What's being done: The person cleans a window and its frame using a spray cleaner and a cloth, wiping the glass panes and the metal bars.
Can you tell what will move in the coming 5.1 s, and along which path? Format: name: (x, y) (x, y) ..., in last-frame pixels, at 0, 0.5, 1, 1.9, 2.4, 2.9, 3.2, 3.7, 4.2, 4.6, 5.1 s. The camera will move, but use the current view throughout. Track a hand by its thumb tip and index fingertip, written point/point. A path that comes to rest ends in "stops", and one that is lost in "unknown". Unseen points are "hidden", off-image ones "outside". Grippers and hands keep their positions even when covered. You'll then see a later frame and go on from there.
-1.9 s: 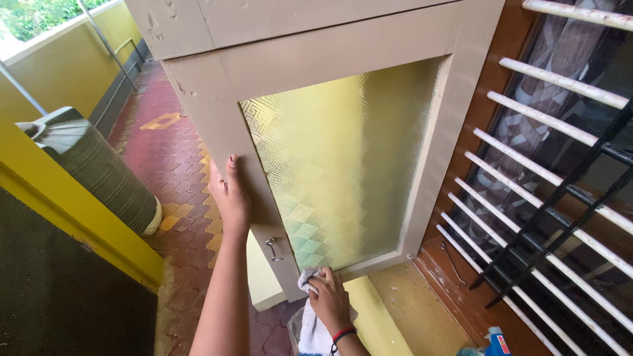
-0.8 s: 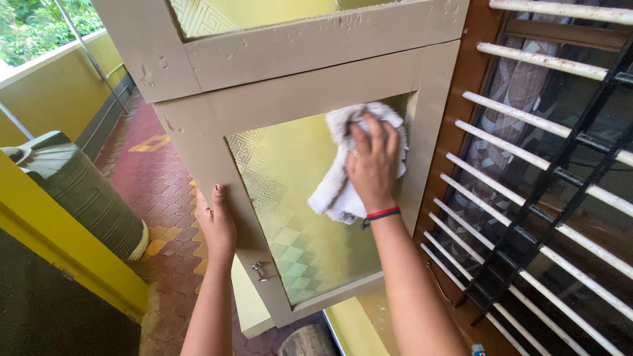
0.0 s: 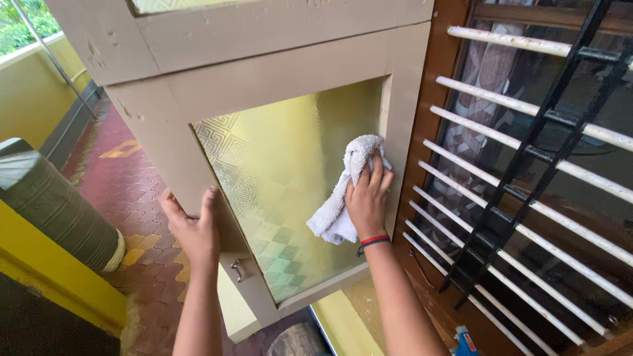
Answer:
white cloth: (346, 193) (356, 257) (344, 292) (377, 293) (405, 82) (377, 239) (368, 278) (263, 336) (172, 118) (274, 270) (339, 49)
left hand: (211, 191)/(184, 186) (248, 234)/(225, 230) (249, 235)/(223, 227) (247, 241)/(222, 235) (246, 249)/(226, 243) (246, 246)/(223, 238) (243, 245)/(216, 236) (242, 247)/(220, 241) (247, 247)/(229, 238) (249, 248)/(233, 237) (238, 246)/(216, 240)
right hand: (353, 180)/(366, 159) (361, 248)/(371, 231) (349, 273)/(357, 259) (368, 271)/(366, 260) (404, 71)/(433, 36) (375, 233)/(393, 220) (370, 267)/(385, 262) (260, 327)/(273, 316) (160, 171)/(144, 139) (273, 265)/(262, 256) (332, 78)/(317, 43)

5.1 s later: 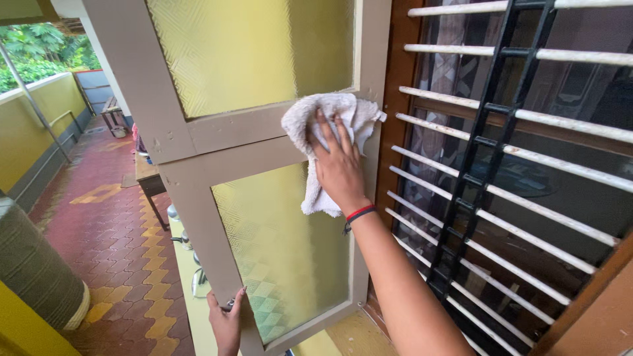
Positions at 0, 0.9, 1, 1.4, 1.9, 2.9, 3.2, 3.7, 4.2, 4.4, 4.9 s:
white cloth: (328, 138) (390, 39) (384, 74) (371, 215) (404, 53) (625, 23) (612, 119) (610, 142) (629, 133) (625, 120) (611, 59)
left hand: (242, 291)/(221, 287) (335, 165)/(334, 114) (335, 164)/(333, 112) (332, 164)/(334, 111) (337, 166)/(340, 116) (334, 161)/(336, 109) (333, 161)/(336, 109) (337, 157)/(338, 105) (484, 96)/(480, 51) (507, 84)/(489, 44) (501, 75)/(488, 48)
right hand: (324, 157)/(313, 135) (388, 29)/(385, 5) (382, 61)/(382, 43) (377, 195)/(383, 188) (405, 42)/(408, 12) (589, 68)/(594, 18) (564, 88)/(570, 63) (617, 80)/(611, 61) (623, 69)/(613, 57) (588, 72)/(578, 50) (571, 23)/outside

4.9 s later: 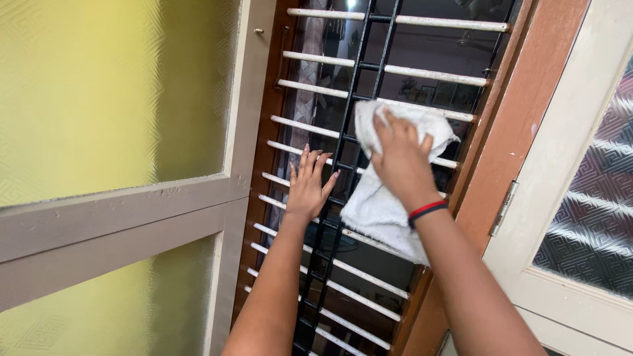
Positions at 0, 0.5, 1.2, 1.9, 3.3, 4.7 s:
white cloth: (396, 178) (424, 169) (416, 128) (386, 81) (335, 205) (372, 135)
right hand: (373, 151)/(376, 117) (433, 118)/(426, 100) (402, 135)/(382, 121) (366, 66)/(369, 25) (330, 178)/(340, 141) (362, 119)/(367, 68)

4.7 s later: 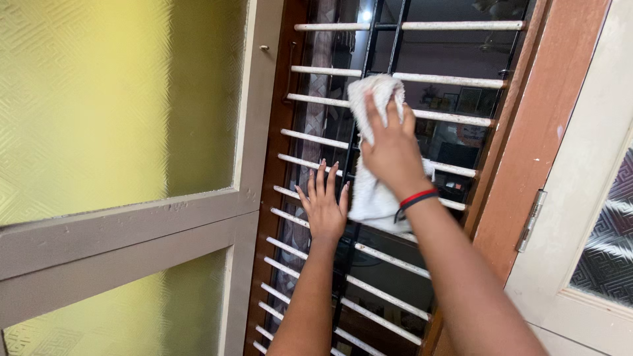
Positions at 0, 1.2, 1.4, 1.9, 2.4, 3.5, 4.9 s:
white cloth: (381, 153) outside outside outside outside (299, 276) outside
left hand: (348, 190)/(334, 164) (348, 297)/(327, 266) (349, 293)/(325, 265) (352, 302)/(325, 271) (352, 302)/(326, 271) (280, 337)/(272, 308) (327, 349)/(320, 317)
right hand: (370, 136)/(373, 83) outside outside/(352, 329) (395, 348)/(399, 301) (413, 341)/(420, 298) (293, 264)/(275, 246) (361, 355)/(357, 329)

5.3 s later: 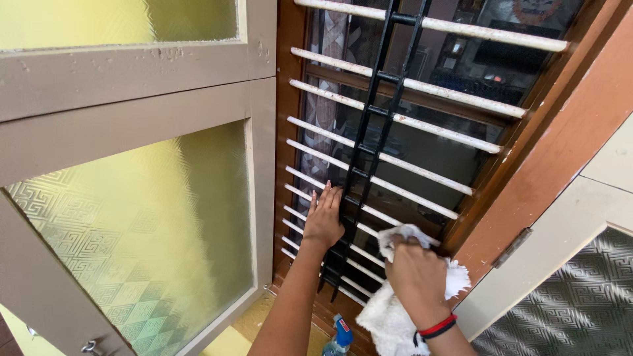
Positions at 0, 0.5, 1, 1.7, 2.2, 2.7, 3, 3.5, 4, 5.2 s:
white cloth: (408, 289) (399, 271) (412, 338) (355, 349) (327, 338) (328, 341) (330, 355) (352, 341) (369, 352) (304, 301)
blue spray bottle: (339, 338) (339, 338) (339, 338) (319, 351) outside outside outside (275, 301) (274, 298) (271, 305)
left hand: (336, 221)/(339, 187) (336, 224)/(342, 191) (359, 350)/(321, 310) (325, 349)/(317, 330) (315, 355)/(308, 352) outside/(310, 353) (316, 353)/(309, 347) (284, 299)/(273, 296) (279, 296)/(265, 285) (304, 341)/(296, 325)
right hand: (398, 258)/(396, 239) (387, 268)/(385, 245) (418, 354)/(414, 316) outside/(352, 339) (334, 350)/(320, 346) (327, 351)/(321, 338) outside/(344, 335) (347, 321)/(357, 307) (366, 329)/(376, 319) (289, 301)/(283, 291)

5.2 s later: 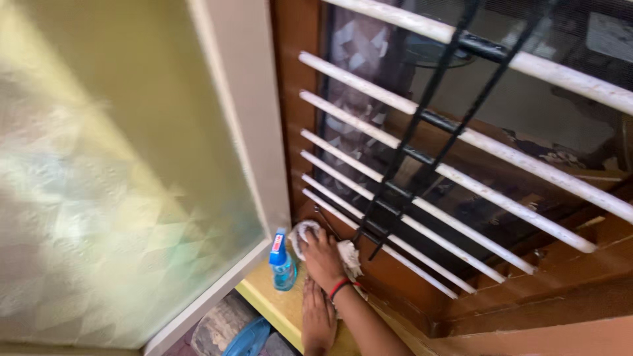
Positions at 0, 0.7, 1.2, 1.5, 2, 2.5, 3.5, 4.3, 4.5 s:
white cloth: (326, 252) (395, 317) (321, 249) (323, 249) (326, 247) (341, 252) (313, 225) (362, 257) (348, 259)
left hand: (327, 297)/(316, 278) (333, 302)/(326, 279) (333, 299)/(327, 284) (337, 299)/(324, 284) (342, 303)/(317, 277) (346, 302)/(319, 277) (324, 292)/(318, 272) (322, 296)/(317, 271) (341, 310)/(317, 279)
right hand: (307, 251)/(300, 238) (386, 335)/(383, 303) (310, 234)/(303, 213) (303, 240)/(305, 224) (312, 241)/(311, 217) (328, 232)/(341, 224) (301, 223)/(295, 208) (357, 259)/(367, 221) (346, 242)/(374, 221)

